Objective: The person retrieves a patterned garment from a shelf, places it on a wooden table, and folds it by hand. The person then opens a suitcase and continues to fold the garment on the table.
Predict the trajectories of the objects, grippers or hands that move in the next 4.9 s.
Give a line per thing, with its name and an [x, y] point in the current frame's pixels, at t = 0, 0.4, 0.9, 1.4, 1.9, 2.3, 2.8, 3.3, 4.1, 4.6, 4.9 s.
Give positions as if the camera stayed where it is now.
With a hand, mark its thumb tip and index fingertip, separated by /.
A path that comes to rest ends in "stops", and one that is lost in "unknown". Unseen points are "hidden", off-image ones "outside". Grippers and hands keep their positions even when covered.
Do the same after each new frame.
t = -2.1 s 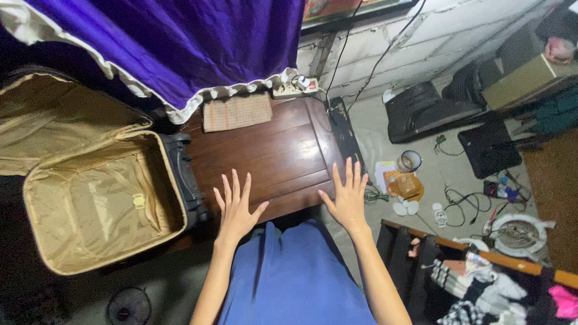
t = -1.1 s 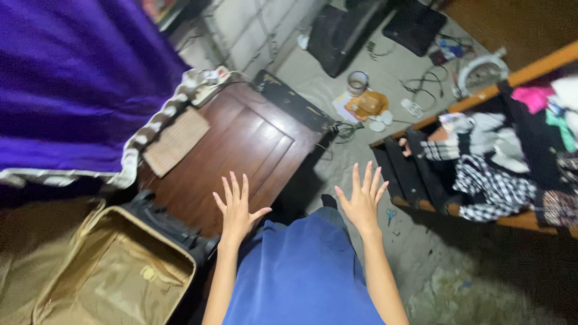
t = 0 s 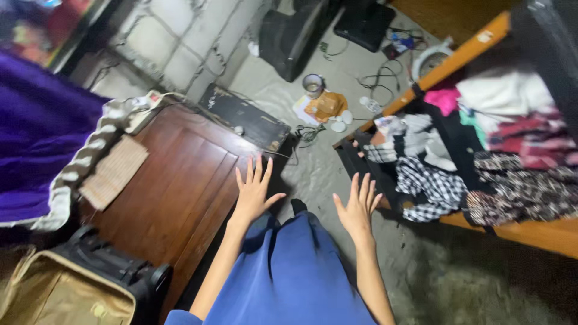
black and white patterned batik shirt: [524, 191] [524, 191] [524, 191] [524, 191] [524, 191] [524, 191] [524, 191] [531, 153] [519, 110] [501, 152] [482, 158]
left hand: [284, 196]/[270, 160] [243, 198]/[214, 173] [219, 220]/[180, 212] [246, 180]/[224, 152] [305, 166]/[308, 133] [330, 167]/[343, 135] [372, 159]/[385, 126] [388, 148]/[408, 114] [455, 124]/[462, 122] [407, 123]/[418, 111] [477, 122]/[503, 93]
right hand: [334, 197]/[358, 175] [283, 181]/[293, 150] [253, 180]/[250, 149] [306, 171]/[325, 147] [356, 199]/[387, 194] [366, 208]/[398, 209] [427, 185]/[459, 182] [483, 173]/[490, 171] [467, 135]/[500, 137] [456, 175]/[457, 177] [419, 203]/[418, 198]

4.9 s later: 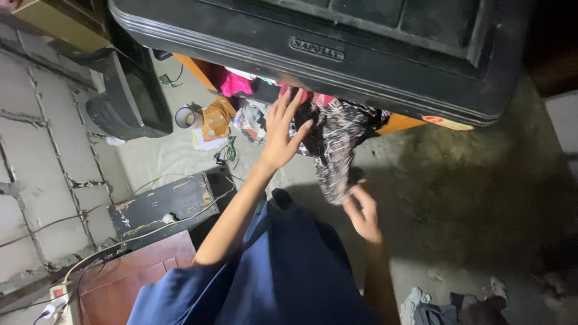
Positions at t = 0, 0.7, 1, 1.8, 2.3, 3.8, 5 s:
black and white patterned batik shirt: [340, 140] [345, 121] [359, 169] [338, 141] [346, 166] [325, 166] [292, 284]
red plaid shirt: [309, 96] [360, 108] [375, 112] [349, 97] [356, 120] [361, 122] [279, 312]
left hand: [306, 125]/[296, 95] [314, 98]/[319, 76] [326, 90]/[326, 74] [341, 110]/[340, 75] [315, 78]/[312, 73] [325, 81]/[321, 73] [276, 275]/[276, 272]
right hand: [345, 201]/[342, 196] [349, 152]/[359, 138] [377, 202]/[368, 190] [354, 122]/[380, 103] [370, 193]/[373, 188] [328, 213]/[335, 210] [299, 267]/[295, 251]

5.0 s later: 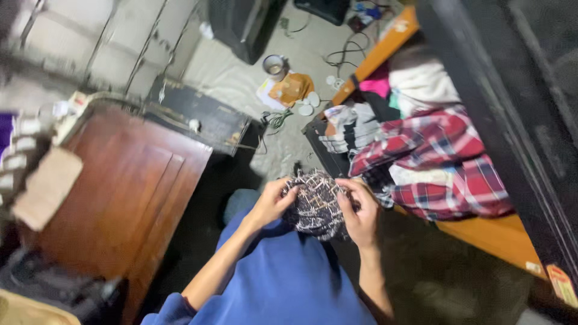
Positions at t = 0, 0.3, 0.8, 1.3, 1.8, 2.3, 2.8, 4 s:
black and white patterned batik shirt: [316, 204] [267, 199] [114, 251] [58, 263] [66, 246] [112, 229] [86, 217] [160, 193]
left hand: [299, 191]/[299, 190] [258, 217]/[258, 216] [55, 290]/[66, 287] [54, 311]/[49, 308] [51, 276]/[47, 267] [121, 277]/[107, 265] [67, 253]/[40, 232] [143, 221]/[148, 219]
right hand: [337, 196]/[340, 184] [278, 225]/[281, 194] [158, 206]/[156, 202] [114, 248]/[103, 236] [89, 208]/[73, 197] [157, 239]/[143, 229] [152, 191]/[148, 179] [199, 163]/[198, 160]

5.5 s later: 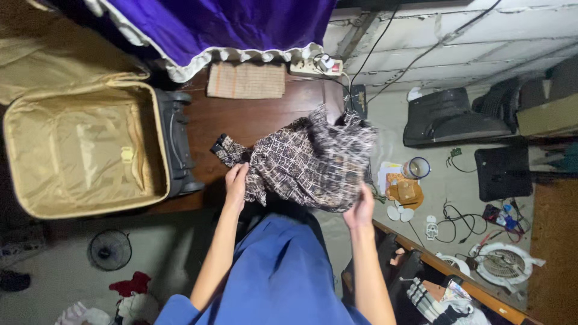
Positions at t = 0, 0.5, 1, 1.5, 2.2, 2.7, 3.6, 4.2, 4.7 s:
black and white patterned batik shirt: [307, 164] [298, 171] [287, 166] [287, 178] [281, 167] [282, 159] [272, 159] [272, 159] [276, 154]
left hand: [246, 164]/[248, 172] [268, 166]/[264, 156] [252, 152]/[254, 141] [257, 155]/[257, 150] [249, 147]/[250, 142] [250, 152]/[249, 145] [231, 134]/[235, 146] [225, 138]/[223, 127] [238, 141]/[240, 143]
right hand: [363, 181]/[351, 172] [330, 185]/[333, 182] [301, 167]/[312, 154] [328, 179]/[326, 171] [293, 167]/[302, 155] [303, 153]/[306, 145] [319, 160]/[316, 151] [289, 171]/[300, 160] [316, 166]/[322, 162]

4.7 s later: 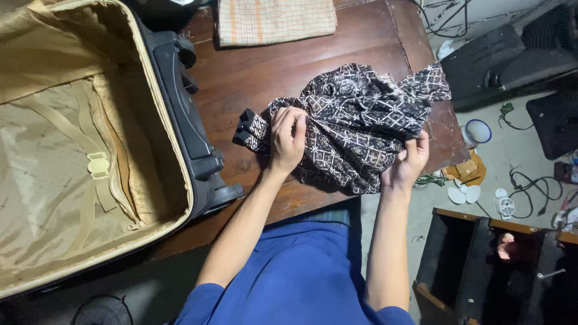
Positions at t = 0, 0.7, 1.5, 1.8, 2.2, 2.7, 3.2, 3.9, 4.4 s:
black and white patterned batik shirt: [354, 126] [349, 139] [326, 129] [330, 129] [325, 129] [343, 127] [328, 125] [342, 122] [335, 123]
left hand: [302, 116]/[303, 120] [325, 143]/[322, 120] [289, 113]/[292, 110] [312, 136]/[308, 121] [292, 118]/[287, 111] [321, 148]/[318, 121] [258, 117]/[265, 110] [328, 145]/[329, 135] [295, 132]/[301, 120]
right hand: [409, 133]/[415, 126] [402, 134]/[403, 126] [369, 128]/[359, 123] [376, 123]/[362, 135] [367, 129]/[368, 111] [403, 132]/[401, 121] [424, 151]/[409, 134] [418, 132]/[415, 123] [365, 179]/[372, 148]

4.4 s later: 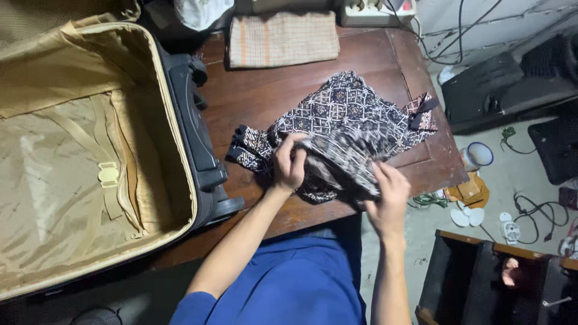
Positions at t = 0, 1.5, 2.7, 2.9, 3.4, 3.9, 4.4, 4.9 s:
left hand: [301, 145]/[307, 134] [313, 170]/[311, 157] [308, 191]/[305, 172] [322, 179]/[318, 175] [314, 193]/[319, 170] [289, 185]/[288, 175] [324, 169]/[322, 151] [327, 180]/[321, 163]
right hand: [368, 193]/[375, 162] [339, 154]/[345, 142] [377, 176]/[375, 171] [384, 192]/[377, 190] [371, 165]/[378, 164] [413, 193]/[409, 194] [357, 167]/[364, 158] [381, 192]/[381, 185]

